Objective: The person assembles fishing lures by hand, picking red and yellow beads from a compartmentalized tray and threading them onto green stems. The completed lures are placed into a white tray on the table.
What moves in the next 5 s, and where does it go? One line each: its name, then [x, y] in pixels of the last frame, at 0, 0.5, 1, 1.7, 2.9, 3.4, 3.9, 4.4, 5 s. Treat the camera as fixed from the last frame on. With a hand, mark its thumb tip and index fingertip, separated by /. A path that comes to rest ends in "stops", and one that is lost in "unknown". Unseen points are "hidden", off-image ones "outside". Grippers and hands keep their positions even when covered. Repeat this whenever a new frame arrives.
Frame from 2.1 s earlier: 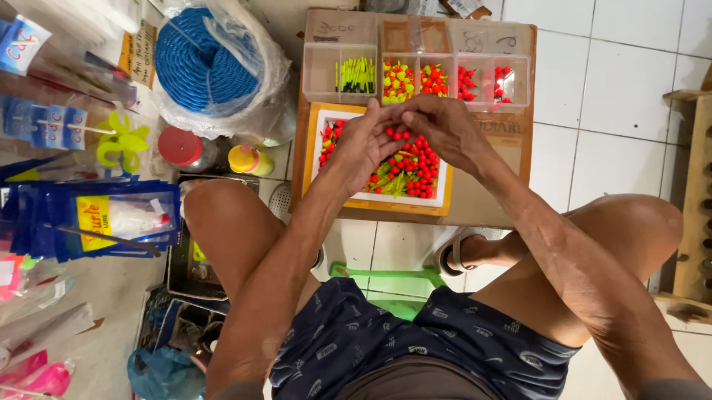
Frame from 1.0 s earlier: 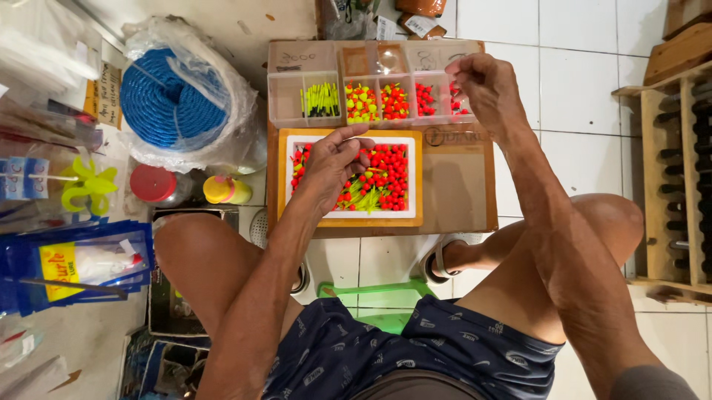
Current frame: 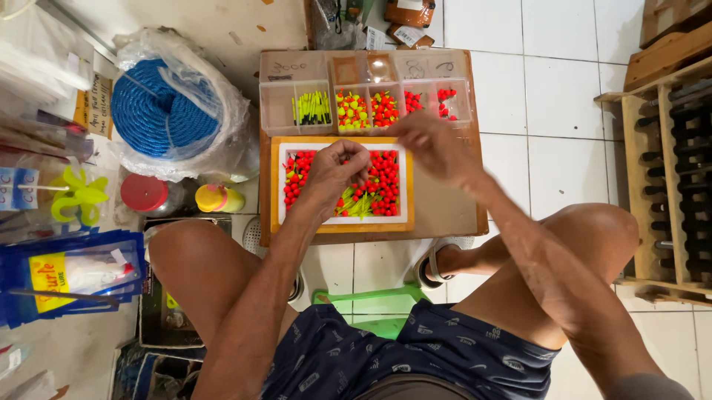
small red bead float: hidden [373, 172] [384, 145] [376, 145] [443, 95] hidden hidden hidden hidden
small red bead float: hidden hidden hidden [361, 152] hidden hidden [367, 154] [402, 128] [441, 99]
left hand: [368, 153]/[368, 153] [362, 140]/[371, 161] [360, 152]/[364, 142] [368, 152]/[368, 127] [360, 145]/[365, 145] [368, 152]/[368, 148] [368, 157]/[365, 157] [345, 139]/[351, 136] [322, 132]/[334, 131]
right hand: [401, 138]/[388, 129] [367, 161]/[362, 148] [385, 148]/[374, 136] [378, 148]/[374, 135] [446, 96]/[443, 95] [449, 101]/[439, 90] [370, 172]/[366, 160] [425, 106]/[424, 96] [447, 100]/[442, 97]

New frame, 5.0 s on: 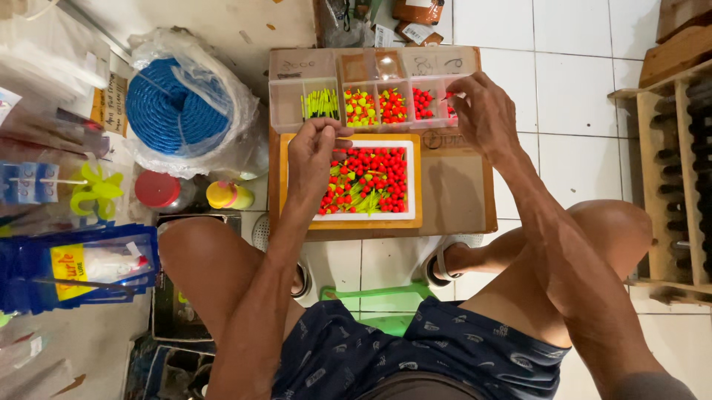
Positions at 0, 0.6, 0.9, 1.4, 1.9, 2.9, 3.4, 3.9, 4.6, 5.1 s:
orange-red bead float: hidden hidden hidden hidden hidden [363, 143] [358, 135] [410, 97] hidden hidden
left hand: [330, 129]/[342, 127] [327, 130]/[338, 127] [325, 130]/[336, 125] [326, 131]/[339, 127] [329, 131]/[339, 127] [350, 145]/[356, 138] [346, 137]/[351, 128] [356, 144]/[362, 133] [336, 137]/[346, 130] [337, 140]/[349, 134]
right hand: [455, 96]/[450, 93] [427, 119]/[417, 112] [387, 170]/[384, 167] [346, 194]/[345, 190] [343, 197]/[336, 195] [368, 141]/[368, 131] [364, 151]/[361, 137] [404, 105]/[404, 107] [399, 101]/[402, 104] [392, 118]/[387, 121]

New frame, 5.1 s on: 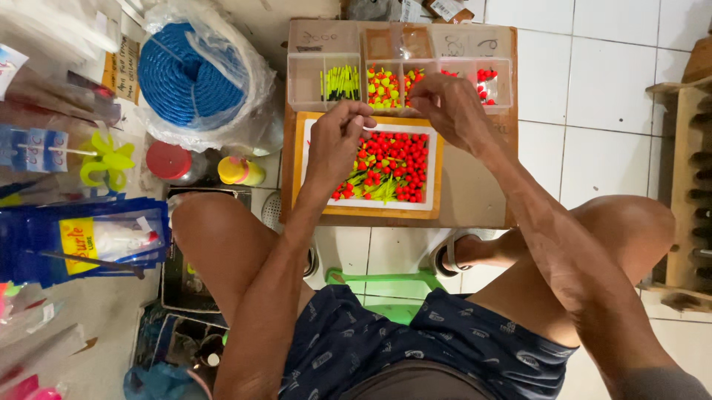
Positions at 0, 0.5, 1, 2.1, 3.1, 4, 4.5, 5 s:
orange-red bead float: hidden hidden hidden [383, 138] [385, 118] [435, 82] hidden hidden
left hand: [358, 121]/[371, 115] [350, 159]/[367, 145] [347, 160]/[366, 141] [376, 135]/[377, 131] [376, 117]/[376, 113] [366, 117]/[373, 112] stops
right hand: [417, 100]/[411, 103] [379, 166]/[379, 162] [363, 169]/[363, 162] [384, 145]/[381, 129] [397, 127]/[397, 115] [442, 81]/[439, 79] [445, 81]/[443, 80] [439, 105]/[434, 104]

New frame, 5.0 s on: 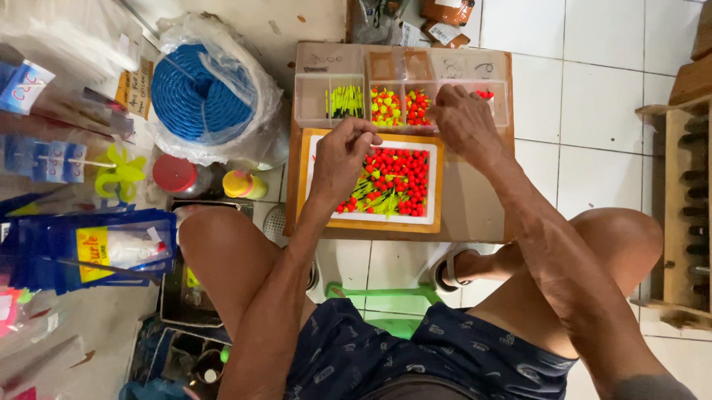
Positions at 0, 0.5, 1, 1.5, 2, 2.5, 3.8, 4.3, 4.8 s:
left hand: [369, 134]/[376, 132] [363, 133]/[373, 131] [357, 137]/[371, 133] [359, 136]/[373, 135] [362, 141]/[377, 137] [381, 156]/[386, 138] [356, 131]/[362, 122] [353, 132]/[360, 124] [358, 140]/[367, 133]
right hand: [438, 123]/[434, 122] [421, 141]/[420, 141] [389, 177]/[389, 172] [375, 177]/[374, 177] [384, 161]/[378, 152] [389, 146]/[382, 131] [425, 110]/[425, 110] [418, 90]/[419, 102] [410, 94]/[411, 100]

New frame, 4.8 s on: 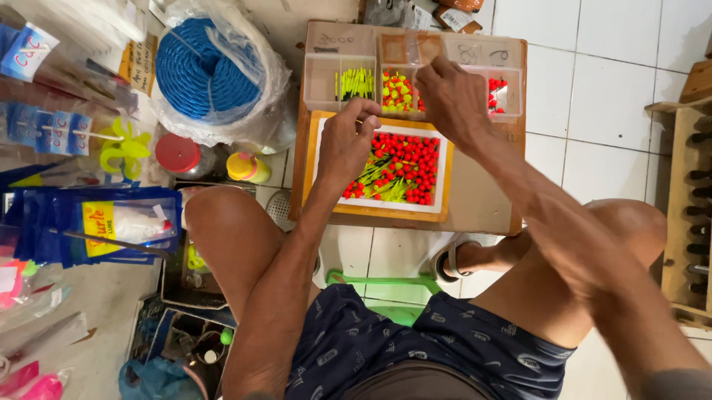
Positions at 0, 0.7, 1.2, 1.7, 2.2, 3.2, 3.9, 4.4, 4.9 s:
orange-red bead float: hidden hidden hidden [406, 143] [419, 136] hidden hidden hidden hidden
left hand: [371, 122]/[380, 116] [369, 162]/[377, 155] [377, 159]/[387, 150] [404, 153]/[402, 135] [409, 145]/[404, 132] [385, 128]/[388, 124] [375, 130]/[387, 126] [375, 135]/[388, 133] [403, 152]/[410, 126]
right hand: [425, 78]/[426, 84] [417, 169]/[420, 161] [416, 156]/[417, 150] [413, 138]/[409, 130] [420, 130]/[413, 124] [437, 78]/[430, 75] [422, 135]/[413, 132] [406, 159]/[407, 159] [405, 136]/[402, 126]

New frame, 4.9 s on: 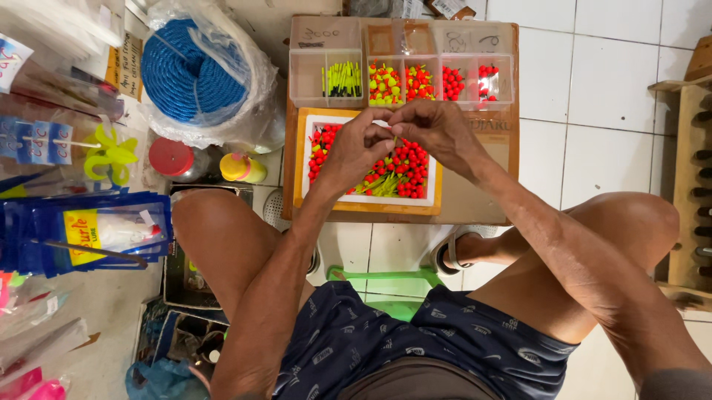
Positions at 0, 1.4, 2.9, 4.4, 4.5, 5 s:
yellow-green stem with black tip: hidden hidden hidden [394, 125] [391, 121] [399, 145]
pair of yellow-green stems: hidden hidden [408, 133] [426, 111] [423, 113] [415, 124]
left hand: [390, 145]/[396, 118] [360, 75]/[360, 68] [386, 151]/[398, 133] [389, 128]/[399, 115] [386, 124]/[396, 102] [400, 142]/[410, 114]
right hand: [390, 129]/[387, 119] [403, 159]/[400, 157] [395, 142]/[394, 136] [413, 112]/[409, 108] [414, 117]/[409, 109] [394, 131]/[391, 124]

